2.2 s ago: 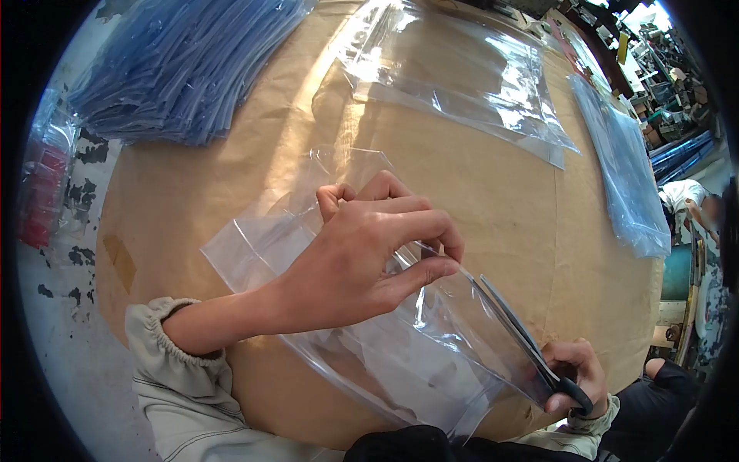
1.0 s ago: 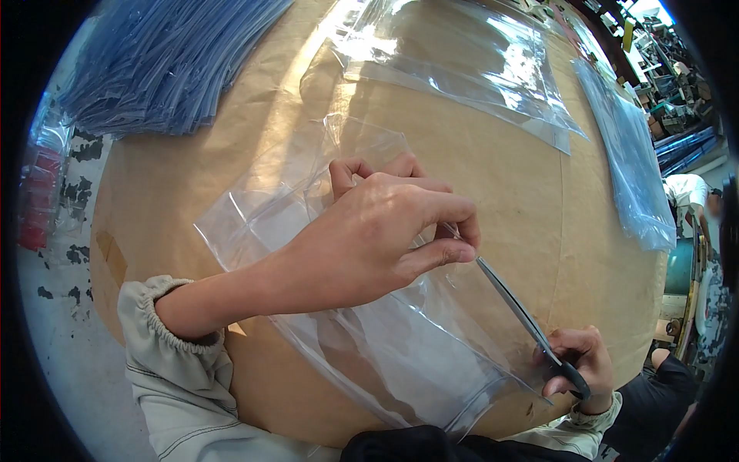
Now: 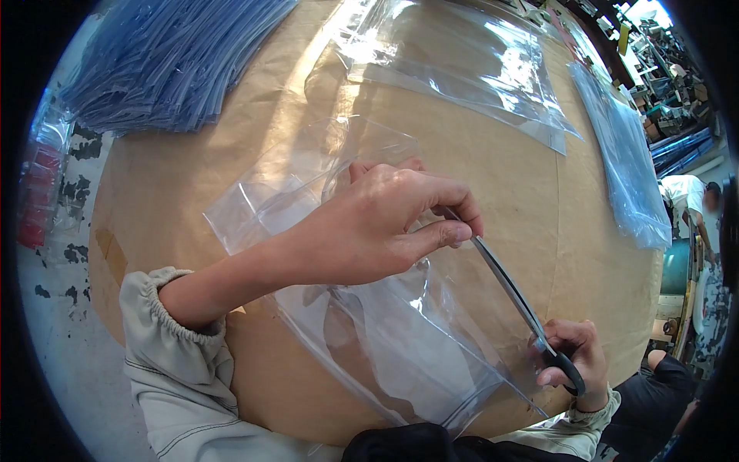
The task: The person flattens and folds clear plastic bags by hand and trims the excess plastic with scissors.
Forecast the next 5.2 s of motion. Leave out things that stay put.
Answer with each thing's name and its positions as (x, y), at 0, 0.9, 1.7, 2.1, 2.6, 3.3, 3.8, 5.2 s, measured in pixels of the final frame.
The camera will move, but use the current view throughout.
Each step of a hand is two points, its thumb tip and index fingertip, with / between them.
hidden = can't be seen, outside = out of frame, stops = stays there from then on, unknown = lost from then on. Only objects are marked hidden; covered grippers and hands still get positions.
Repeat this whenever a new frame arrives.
black-handled scissors: (536, 329) (535, 325) (528, 318) (526, 318) (526, 320) (527, 314) (525, 308) (578, 239)
clear plastic bag: (375, 300) (368, 297) (360, 296) (363, 298) (357, 300) (357, 300) (354, 303) (391, 311)
left hand: (462, 240)/(464, 232) (455, 218)/(470, 207) (445, 212)/(470, 183) (444, 214)/(469, 182) (445, 214)/(469, 175) (448, 213)/(467, 171) (449, 223)/(462, 148) (434, 218)/(457, 198)
right hand: (530, 384)/(533, 353) (529, 384)/(530, 351) (521, 383)/(521, 346) (515, 375)/(516, 340) (501, 372)/(514, 339) (512, 364)/(515, 332) (505, 353)/(511, 328) (569, 267)/(589, 258)

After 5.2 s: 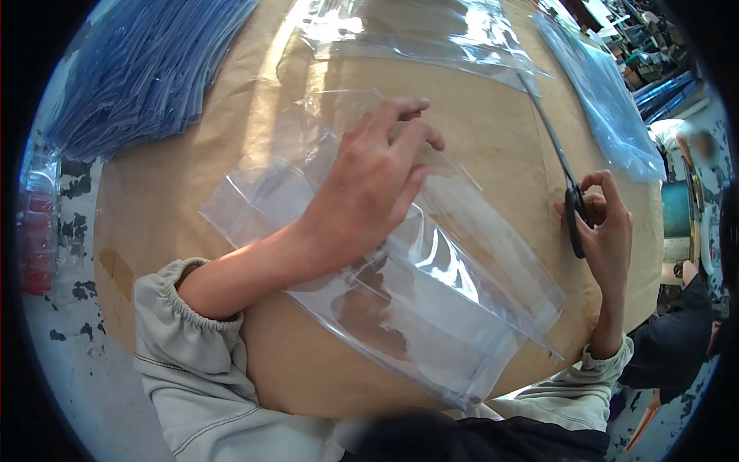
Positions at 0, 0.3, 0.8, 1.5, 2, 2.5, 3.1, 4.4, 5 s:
black-handled scissors: (568, 177) (538, 166) (526, 164) stops
clear plastic bag: (390, 263) (434, 298) (413, 362) (415, 437) hidden outside (332, 253) (262, 233) (274, 239)
left hand: (416, 166)/(434, 143) (416, 166)/(433, 143) (462, 258)/(482, 169) (425, 264)/(486, 172) outside (335, 436)/(332, 407) (375, 212)/(383, 192) (292, 154)/(288, 136) (254, 192)/(253, 198)
right hand: (562, 202)/(582, 189) (554, 253)/(589, 199) (523, 281)/(525, 257) (540, 219)/(522, 212) (449, 339)/(444, 286) (421, 190)/(417, 182) (452, 232)/(437, 214) (450, 233)/(458, 221) (439, 243)/(420, 205)

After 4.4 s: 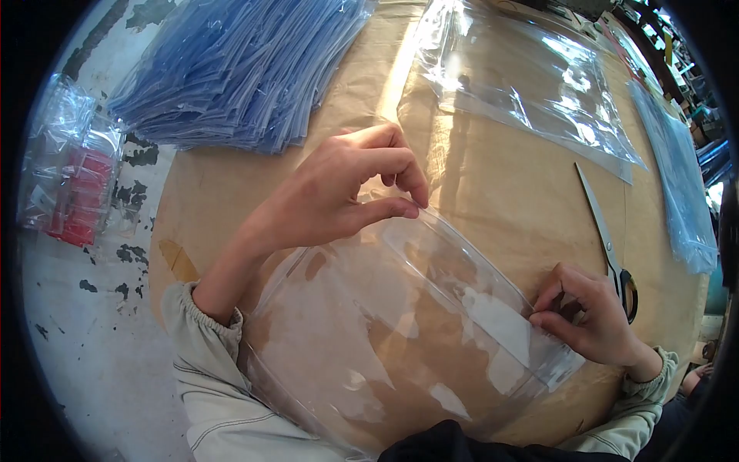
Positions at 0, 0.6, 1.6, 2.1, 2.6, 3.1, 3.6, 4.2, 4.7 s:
clear plastic bag: (398, 323) (401, 333) (438, 321) (566, 75) (554, 78) (536, 62) (528, 63) stops
clear plastic bag: hidden hidden hidden hidden hidden hidden (684, 185) (657, 232) (445, 279)
left hand: (416, 221)/(415, 202) (366, 248)/(366, 256) (384, 144)/(356, 145) (533, 18)/outside (491, 121)/(446, 23) (476, 110)/(453, 27) (473, 98)/(449, 50) (494, 297)/(490, 180) (350, 244)/(341, 250)
right hand: (536, 320)/(546, 312) (525, 328)/(521, 295) (588, 332)/(576, 289) (639, 45)/(650, 29) (566, 155)/(563, 99) (537, 117)/(526, 79) (648, 142)/(657, 143) (631, 305)/(629, 281) (529, 355)/(540, 341)

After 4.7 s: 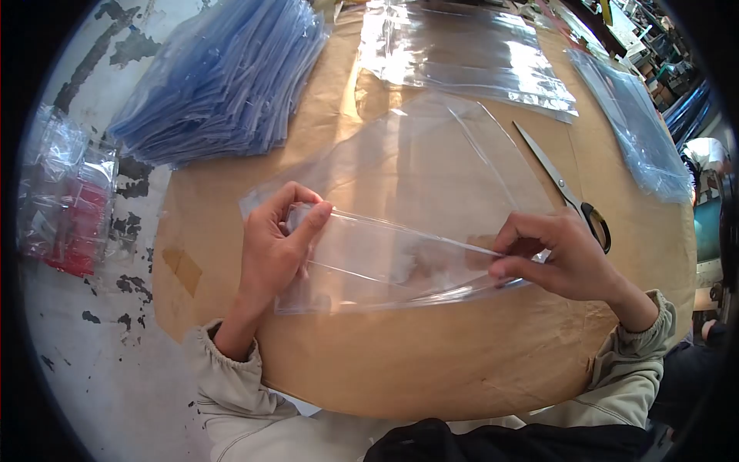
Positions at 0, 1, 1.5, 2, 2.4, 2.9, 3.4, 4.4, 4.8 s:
black-handled scissors: (567, 193) (567, 193) (567, 193) (567, 193) (567, 193) (567, 193) (566, 194) (545, 212) (615, 208)
clear plastic bag: (404, 214) (392, 219) (399, 343) (398, 321) (427, 354) (434, 300) (440, 289) (452, 307) (451, 305)
left hand: (327, 203)/(321, 212) (304, 202)/(309, 231) outside/(507, 453) (316, 401)/(353, 368) (445, 365)/(447, 327) (479, 217)/(481, 228) (468, 232)/(486, 229) (524, 255)/(534, 248) (528, 248)/(534, 248)
right hand: (497, 270)/(505, 259) (486, 265)/(491, 261) (493, 285)/(475, 285) (504, 306)/(495, 281) (491, 229)/(495, 212) (588, 226)/(585, 198) (590, 246)/(582, 193) (558, 273)/(547, 217) (624, 258)/(602, 222)

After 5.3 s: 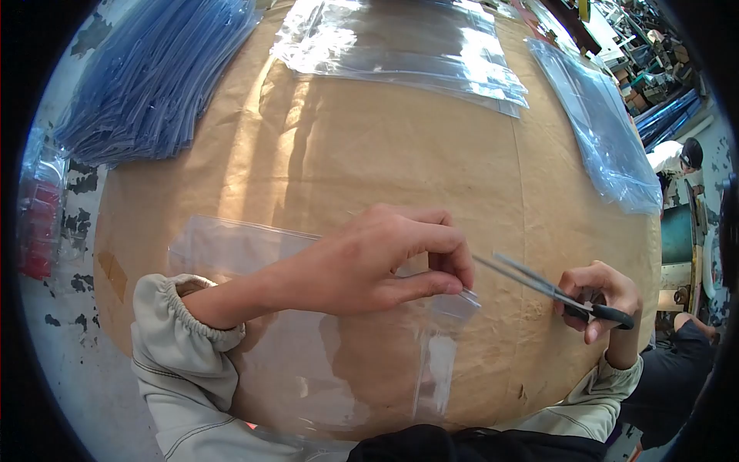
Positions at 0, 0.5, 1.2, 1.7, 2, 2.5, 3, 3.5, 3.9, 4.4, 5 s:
black-handled scissors: (559, 296) (563, 300) (564, 301) (567, 301) (563, 302) (559, 303) (567, 294) (540, 248) (529, 242) stops
clear plastic bag: (335, 335) (336, 329) (342, 342) (345, 346) (347, 345) (349, 342) (348, 342) (337, 343) (322, 349) (307, 341) (319, 347)
left hand: (453, 294)/(458, 283) (452, 278)/(459, 269) (460, 280)/(459, 273) (461, 280)/(459, 272) (460, 281)/(460, 273) (461, 288)/(465, 277) (462, 294)/(465, 282) (470, 291)/(476, 282) (471, 289)/(471, 275) (387, 150)/(376, 150) (419, 316)/(425, 303)
right hand: (585, 346)/(565, 312) (586, 341)/(572, 311) (580, 342)/(576, 309) (577, 340)/(576, 307) (579, 343)/(575, 307) (574, 343)/(569, 310) (578, 331)/(578, 296) (566, 294)/(561, 237) (459, 306)/(463, 294) (447, 347)/(463, 341) (454, 329)/(461, 315)

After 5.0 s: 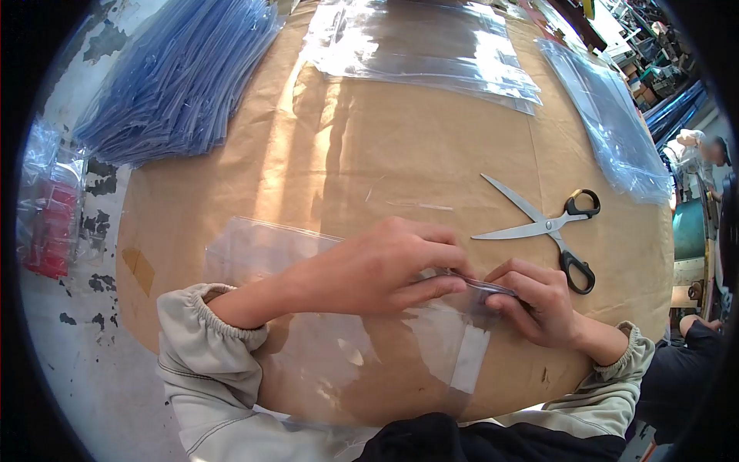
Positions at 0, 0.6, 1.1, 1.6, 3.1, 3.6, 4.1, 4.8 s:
black-handled scissors: (548, 225) (546, 224) (553, 216) (574, 212) (555, 332) (555, 325) (535, 181) (541, 181)
clear plastic bag: (358, 329) (363, 324) (365, 323) (362, 322) (358, 335) (399, 338) (404, 322) (406, 318)
left hand: (453, 295)/(458, 283) (450, 277)/(461, 265) (441, 270)/(445, 264) (429, 281)/(434, 283) (445, 307)/(436, 311) (445, 307)/(448, 304) (451, 277)/(493, 279) (453, 281)/(474, 285)
right hand: (484, 309)/(489, 296) (581, 271)/(558, 213) (588, 255)/(568, 210) (590, 261)/(580, 217) (570, 367)/(565, 339) (564, 356)/(558, 330) (529, 195)/(525, 207) (535, 195)/(530, 206)

